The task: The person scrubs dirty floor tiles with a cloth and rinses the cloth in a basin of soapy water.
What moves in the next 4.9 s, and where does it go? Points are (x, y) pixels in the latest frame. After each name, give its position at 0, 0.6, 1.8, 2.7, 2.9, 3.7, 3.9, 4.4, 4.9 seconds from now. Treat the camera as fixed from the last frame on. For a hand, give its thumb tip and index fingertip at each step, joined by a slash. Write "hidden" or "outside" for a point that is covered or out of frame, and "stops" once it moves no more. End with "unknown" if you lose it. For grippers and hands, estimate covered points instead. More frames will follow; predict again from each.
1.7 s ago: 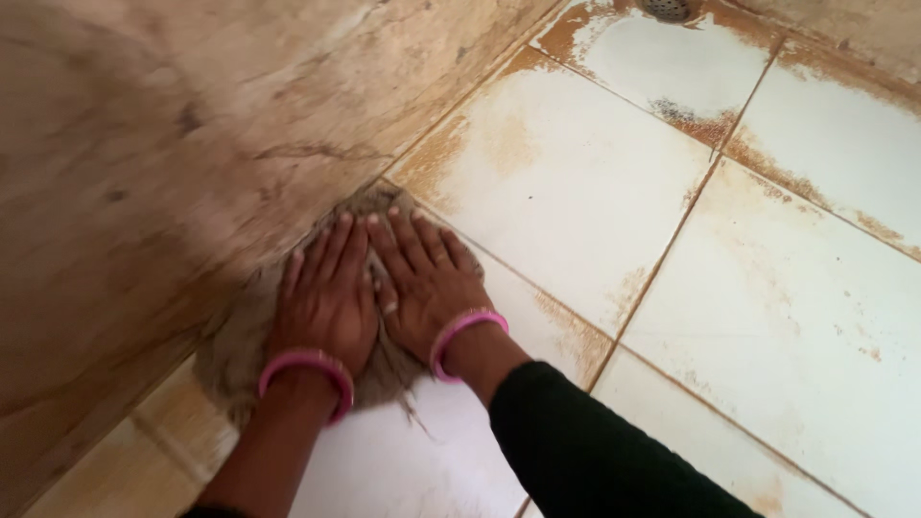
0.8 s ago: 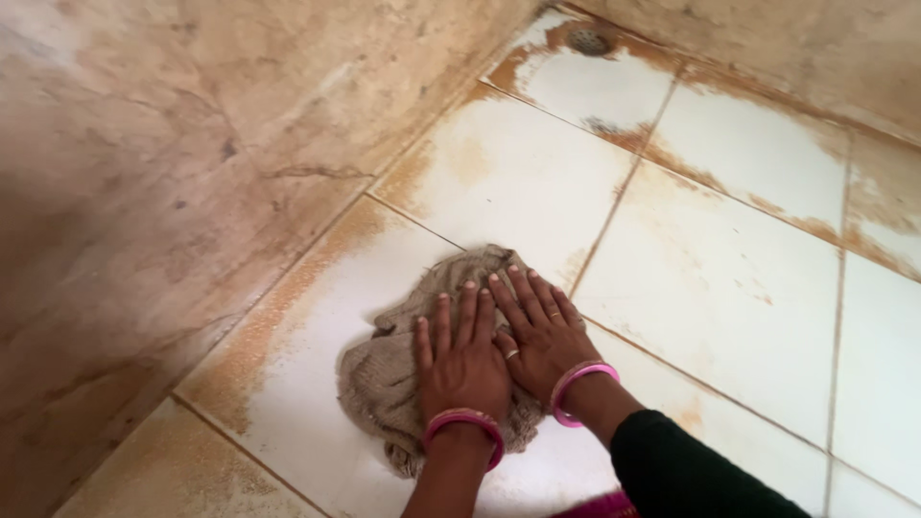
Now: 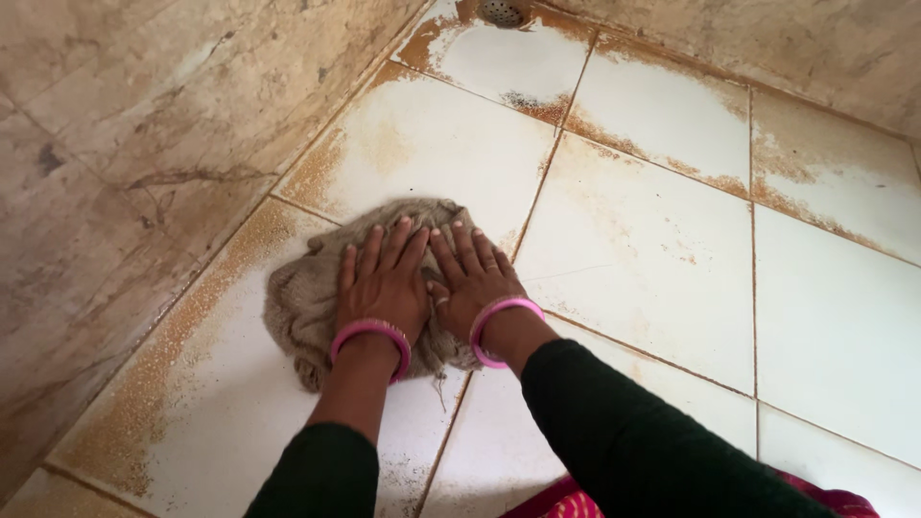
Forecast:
brown cleaning cloth: (374, 295) (390, 308) (417, 296) (415, 204) (422, 238) (446, 227) (441, 191) (462, 228) (492, 268)
left hand: (418, 267)/(420, 227) (430, 283)/(423, 231) (454, 272)/(444, 223) (456, 188)/(448, 150) (465, 221)/(456, 178) (489, 203)/(478, 162) (482, 170)/(474, 135) (505, 215)/(495, 174) (538, 254)/(528, 210)
right hand: (433, 282)/(436, 233) (446, 292)/(437, 242) (473, 276)/(466, 229) (471, 194)/(470, 154) (480, 224)/(478, 180) (499, 203)/(496, 165) (495, 174)/(495, 139) (517, 218)/(518, 175) (543, 256)/(545, 210)

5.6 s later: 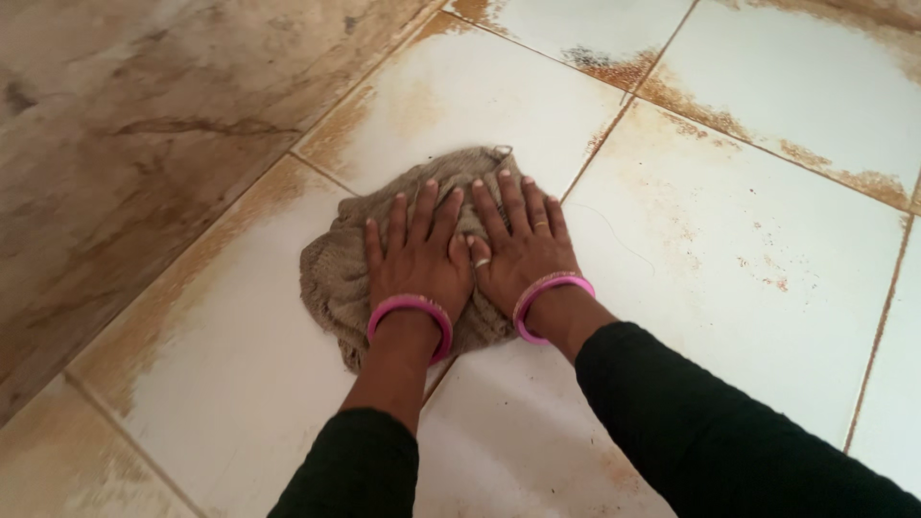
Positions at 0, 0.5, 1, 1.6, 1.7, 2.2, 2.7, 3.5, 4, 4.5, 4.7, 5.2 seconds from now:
brown cleaning cloth: (417, 255) (386, 347) (339, 291) (296, 313) (297, 341) (306, 406) (270, 296) (279, 381) (296, 374) (244, 287) (239, 304) (256, 424)
left hand: (459, 237)/(453, 190) (432, 326)/(415, 270) (375, 263)/(369, 210) (336, 290)/(327, 238) (338, 319)/(326, 263) (359, 380)/(343, 318) (309, 258)/(294, 209) (323, 354)/(298, 301) (330, 343)/(306, 284) (270, 247)/(262, 202) (270, 267)/(255, 219) (291, 397)/(270, 338)
right hand: (474, 236)/(481, 183) (444, 322)/(440, 254) (394, 260)/(393, 199) (354, 279)/(353, 218) (355, 307)/(354, 244) (374, 365)/(362, 294) (322, 247)/(314, 190) (339, 343)/(320, 277) (347, 327)/(327, 260) (286, 234)/(280, 174) (284, 256)/(276, 194) (312, 374)/(295, 303)

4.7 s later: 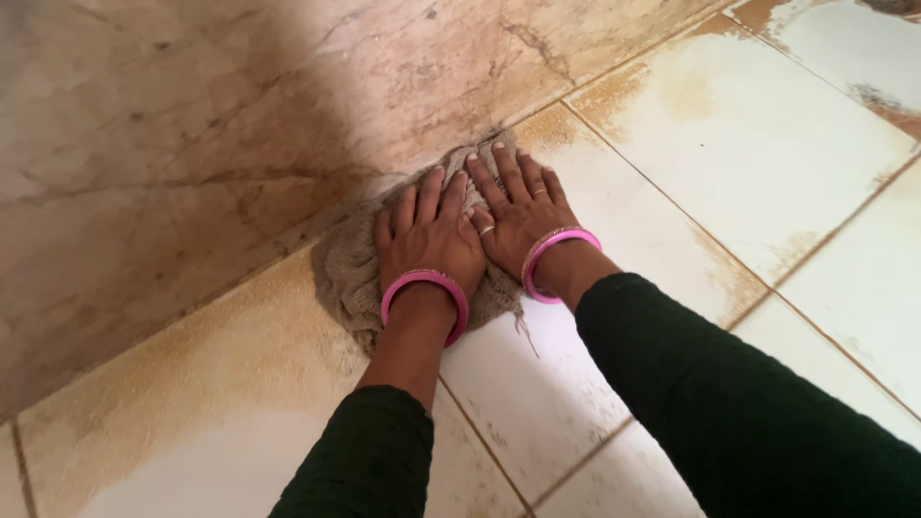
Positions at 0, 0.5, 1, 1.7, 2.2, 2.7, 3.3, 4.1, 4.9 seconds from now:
brown cleaning cloth: (422, 245) (429, 353) (402, 285) (435, 302) (587, 316) (601, 218) (573, 306) (520, 244) (499, 299)
left hand: (464, 219)/(457, 174) (476, 336)/(462, 281) (448, 254)/(440, 204) (493, 284)/(478, 231) (656, 327)/(654, 261) (657, 211)/(659, 157) (627, 324)/(631, 256) (570, 249)/(551, 178) (547, 310)/(533, 246)
right hand: (474, 212)/(475, 157) (485, 322)/(481, 256) (458, 246)/(454, 184) (501, 277)/(500, 211) (652, 281)/(670, 211) (659, 189)/(680, 134) (632, 286)/(659, 221) (567, 219)/(603, 162) (550, 283)/(575, 219)

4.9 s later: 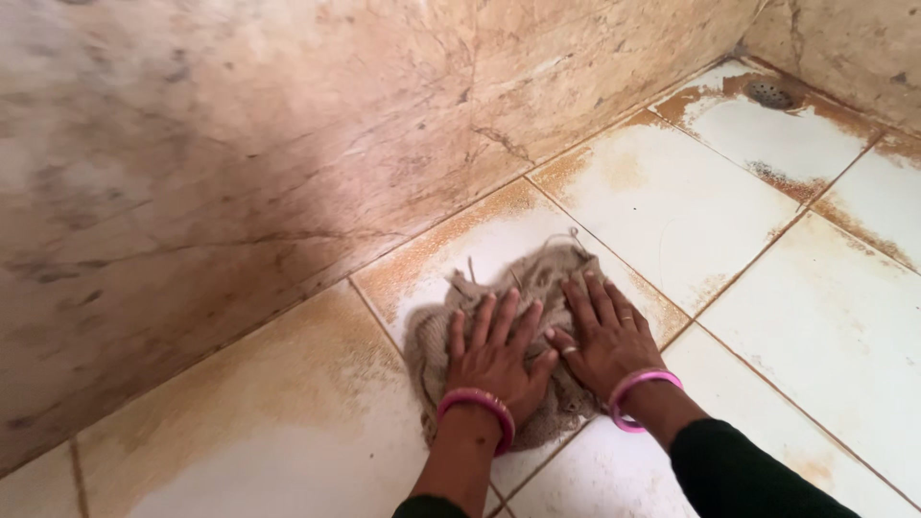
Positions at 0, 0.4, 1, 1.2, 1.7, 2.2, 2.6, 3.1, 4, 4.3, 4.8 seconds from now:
brown cleaning cloth: (507, 348) (545, 400) (567, 299) (555, 297) (550, 222) (604, 284) (630, 347) (646, 418) (637, 367) (587, 405) (582, 318)
left hand: (549, 354)/(533, 301) (472, 367)/(472, 342) (526, 335)/(518, 340) (527, 269)/(523, 265) (574, 233)/(544, 190) (639, 324)/(588, 259) (663, 395)/(605, 320) (676, 477)/(609, 383) (668, 407)/(614, 336) (655, 447)/(599, 379) (653, 358)/(607, 299)
right hand: (550, 333)/(566, 278) (592, 362)/(594, 357) (661, 320)/(688, 331) (601, 291)/(611, 265) (579, 235)/(598, 195) (625, 308)/(662, 252) (648, 368)/(690, 306) (667, 435)/(712, 364) (661, 373)/(697, 318) (640, 418)/(628, 347) (628, 324)/(625, 269)

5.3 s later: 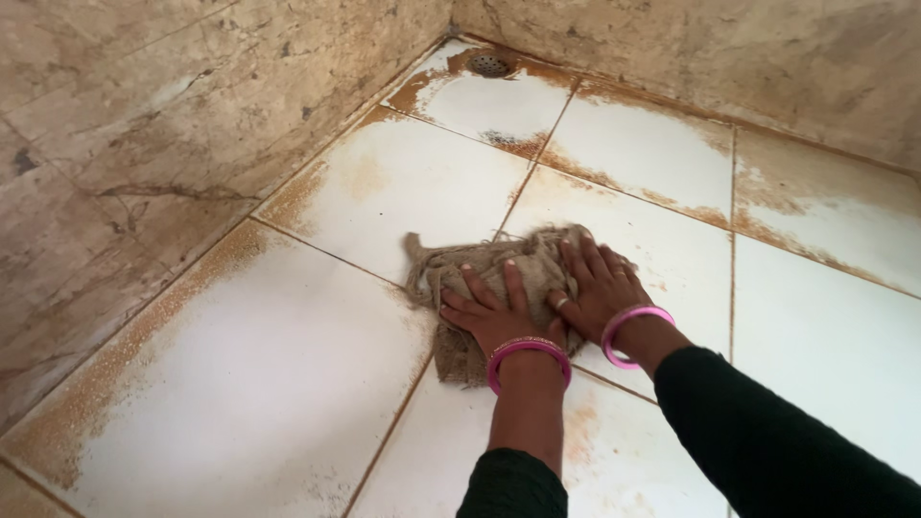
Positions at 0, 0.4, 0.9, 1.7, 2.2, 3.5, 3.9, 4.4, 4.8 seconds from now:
brown cleaning cloth: (507, 295) (525, 342) (492, 386) (535, 417) (577, 343) (572, 335) (601, 410) (762, 447) outside
left hand: (563, 323)/(505, 260) (559, 389)/(518, 311) (525, 459)/(477, 352) (598, 440)/(536, 376) (635, 369)/(588, 304) (611, 375)/(586, 309) (647, 504)/(597, 420) (804, 460)/(785, 406) outside
right hand: (551, 294)/(567, 241) (559, 353)/(595, 303) (519, 404)/(559, 344) (589, 412)/(604, 343) (619, 339)/(638, 290) (611, 352)/(626, 306) (645, 443)/(638, 389) outside/(799, 380) outside

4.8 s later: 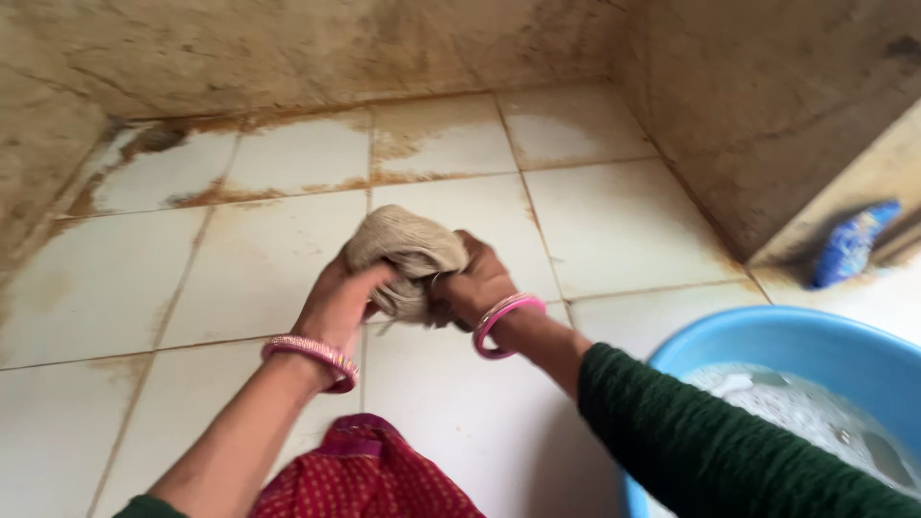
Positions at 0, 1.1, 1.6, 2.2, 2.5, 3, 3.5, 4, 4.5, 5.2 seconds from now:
brown cleaning cloth: (404, 259) (568, 267) (713, 367) (786, 457) (786, 451) (812, 484) (768, 451) outside (781, 475) (772, 442)
left hand: (390, 262)/(393, 241) (565, 249)/(522, 247) (735, 288)/(698, 279) (822, 406)/(781, 389) (804, 394)/(766, 389) (855, 431)/(838, 436) (777, 387)/(760, 391) outside/(771, 468) (754, 480)/(720, 418) (747, 418)/(715, 379)
right hand: (433, 287)/(432, 258) (601, 244)/(548, 262) (729, 357)/(676, 364) (774, 462)/(745, 461) (813, 440)/(758, 454) (791, 501)/(763, 499) (733, 458)/(757, 490) (792, 517)/(789, 497) (845, 452)/(850, 448) (784, 469)/(779, 420)

